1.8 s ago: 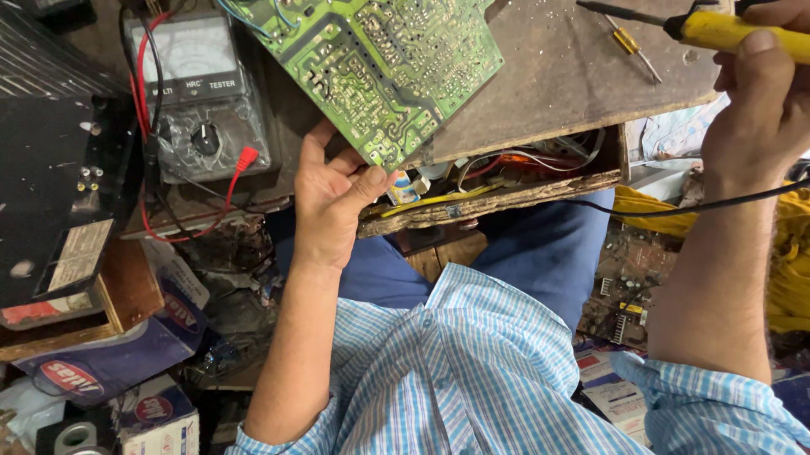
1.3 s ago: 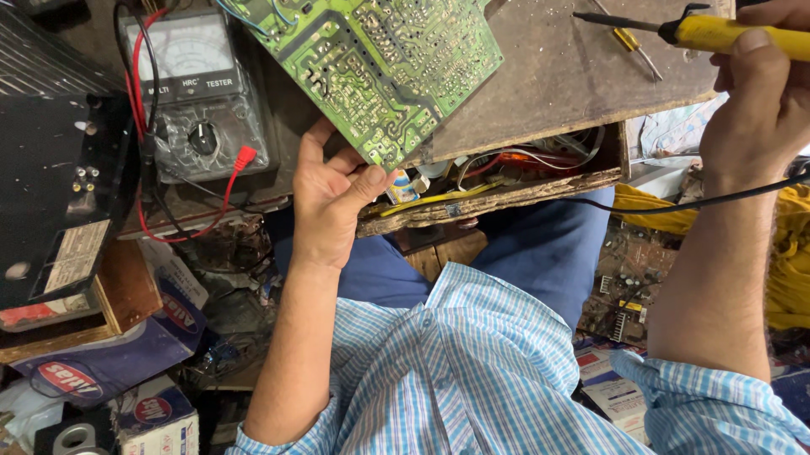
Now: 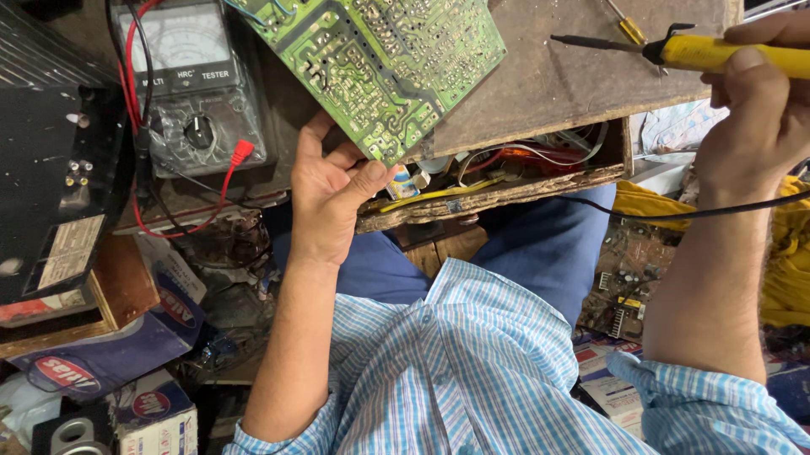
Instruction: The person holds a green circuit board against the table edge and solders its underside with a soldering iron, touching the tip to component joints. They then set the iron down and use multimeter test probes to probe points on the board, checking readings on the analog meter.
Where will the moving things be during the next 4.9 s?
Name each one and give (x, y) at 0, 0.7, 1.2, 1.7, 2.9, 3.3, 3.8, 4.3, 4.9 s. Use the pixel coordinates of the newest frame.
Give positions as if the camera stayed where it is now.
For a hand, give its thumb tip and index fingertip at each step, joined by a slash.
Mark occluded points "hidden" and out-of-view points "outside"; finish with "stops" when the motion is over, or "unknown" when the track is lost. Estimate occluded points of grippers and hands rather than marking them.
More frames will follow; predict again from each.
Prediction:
yellow soldering iron: (690, 53) (711, 58) outside outside (566, 255) (560, 264) (553, 267) (551, 278) (540, 280)
green circuit board: (377, 44) (378, 44) (380, 38) (377, 39) (402, 170) (416, 188) stops
left hand: (385, 166)/(345, 105) (385, 166)/(345, 107) (387, 163)/(347, 105) (386, 163)/(344, 103) (382, 236)/(345, 171) (399, 250)/(360, 185) (400, 254)/(361, 189) stops
right hand: (751, 66)/(732, 61) (775, 78)/(749, 69) outside/(760, 4) outside/(725, 2) (613, 279)/(595, 260) (602, 287)/(590, 265) (592, 291)/(586, 272) (588, 304)/(583, 287) (579, 305)/(576, 290)

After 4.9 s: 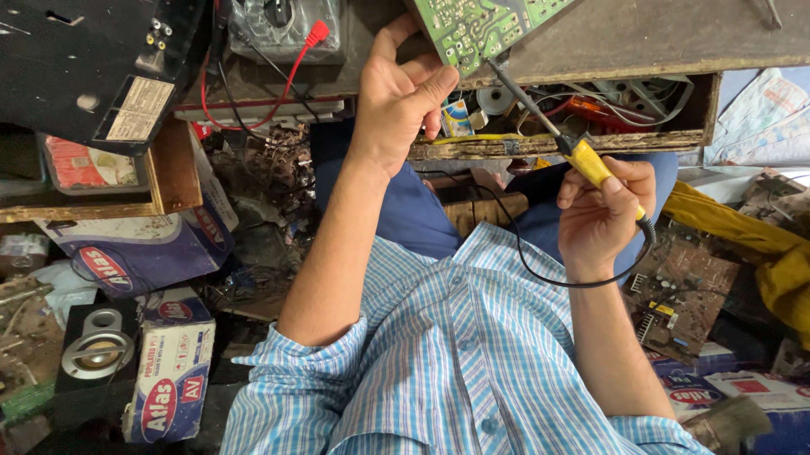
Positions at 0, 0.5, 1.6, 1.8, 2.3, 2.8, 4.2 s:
yellow soldering iron: (580, 155) (808, 30) outside outside outside outside outside
green circuit board: (478, 13) outside outside outside outside outside outside
right hand: (616, 180)/(615, 168) outside/(797, 70) outside outside outside outside outside

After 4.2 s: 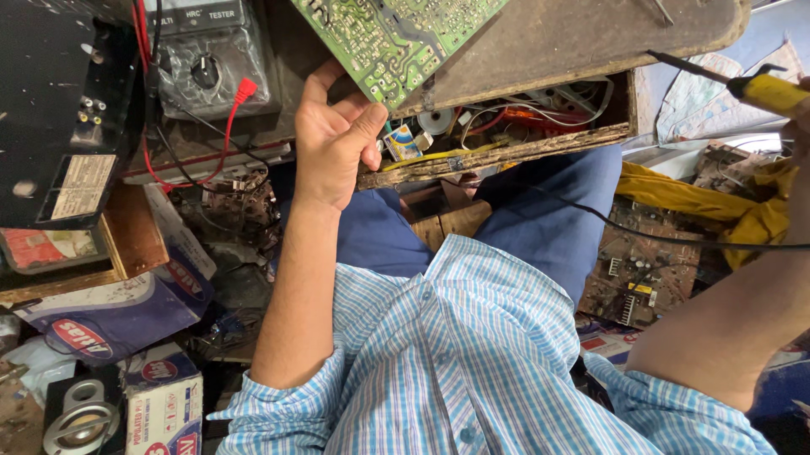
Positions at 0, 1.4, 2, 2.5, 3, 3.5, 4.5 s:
yellow soldering iron: (763, 91) outside outside outside outside (596, 128) (517, 174)
green circuit board: (395, 24) (390, 6) (390, 7) (390, 8) (389, 9) (396, 42) (402, 55)
right hand: (808, 91)/(793, 85) outside/(734, 3) (736, 5)/(732, 16) outside/(684, 3) outside/(678, 2) (636, 148)/(623, 143) (548, 195)/(545, 177)

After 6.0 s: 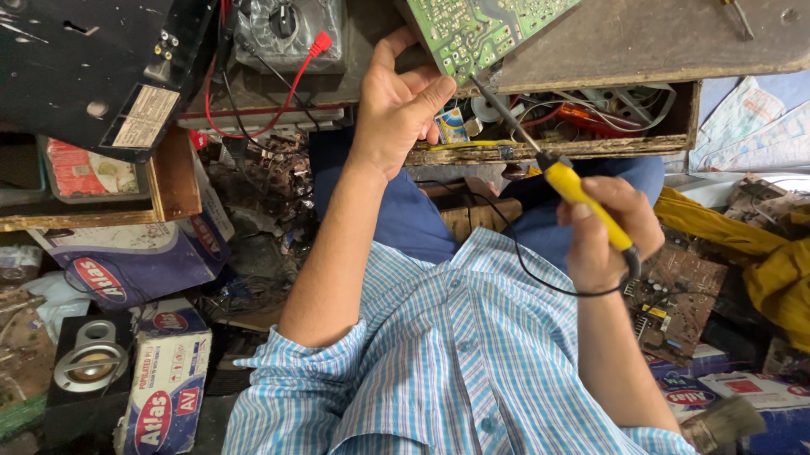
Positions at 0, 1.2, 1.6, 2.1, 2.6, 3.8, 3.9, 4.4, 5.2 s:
yellow soldering iron: (559, 177) outside (761, 1) outside outside outside outside (663, 103) (586, 131)
green circuit board: (478, 18) outside outside outside outside outside outside (478, 2) (481, 8)
right hand: (586, 204)/(591, 188) (804, 23)/(799, 11) outside/(805, 26) (790, 7)/(777, 8) outside outside outside (716, 122)/(694, 123) (629, 148)/(617, 136)

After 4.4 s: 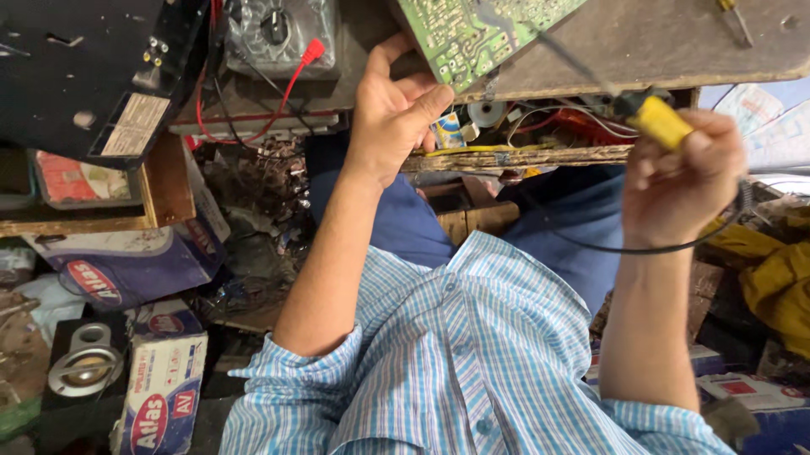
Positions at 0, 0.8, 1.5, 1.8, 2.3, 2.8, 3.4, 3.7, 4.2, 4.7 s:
yellow soldering iron: (654, 118) (580, 143) (575, 154) (575, 155) (569, 165) (569, 168) (806, 38) outside outside outside
green circuit board: (475, 19) (477, 25) (477, 24) (477, 23) (475, 21) (474, 21) outside outside outside outside
left hand: (447, 90)/(417, 33) (449, 92)/(418, 33) (449, 93)/(418, 35) (449, 93)/(418, 35) (448, 93)/(417, 35) (448, 93)/(416, 35) (450, 91)/(422, 37) (457, 77)/(426, 22) (505, 63)/(457, 21) (505, 59)/(457, 17)
right hand: (705, 138)/(685, 138) (622, 161)/(610, 149) (612, 179)/(605, 163) (611, 180)/(607, 161) (605, 192)/(605, 176) (595, 193)/(602, 180) outside outside outside outside

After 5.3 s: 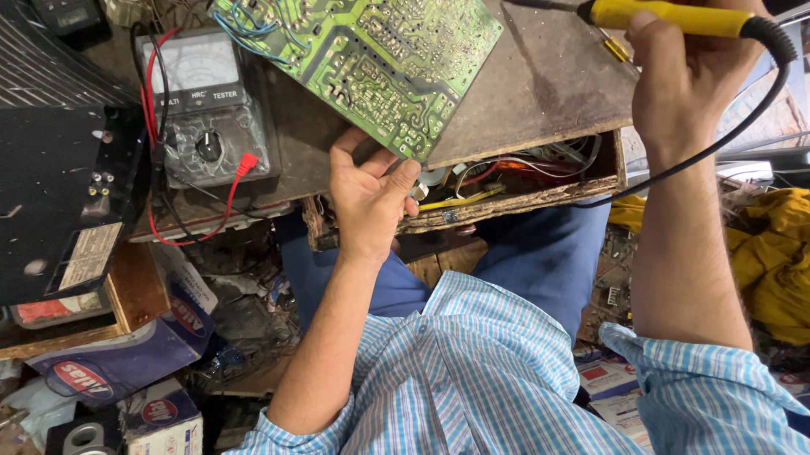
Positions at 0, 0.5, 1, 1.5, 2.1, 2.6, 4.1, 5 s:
yellow soldering iron: (626, 14) (650, 9) (747, 12) (696, 8) (689, 10) (667, 86) (580, 209) (541, 207)
green circuit board: (375, 48) (378, 48) (380, 47) (380, 46) (379, 48) (392, 77) (408, 107) (429, 117)
left hand: (416, 163)/(369, 126) (417, 163)/(370, 125) (418, 162)/(372, 124) (418, 161)/(372, 123) (418, 162)/(374, 124) (420, 167)/(376, 129) (418, 180)/(384, 137) (417, 191)/(372, 129)
right hand: (659, 35)/(677, 10) (684, 16)/(690, 13) outside/(685, 21) (732, 13)/(715, 28) (729, 9)/(697, 39) (711, 102)/(694, 107) (617, 225)/(606, 214) (578, 219)/(568, 207)

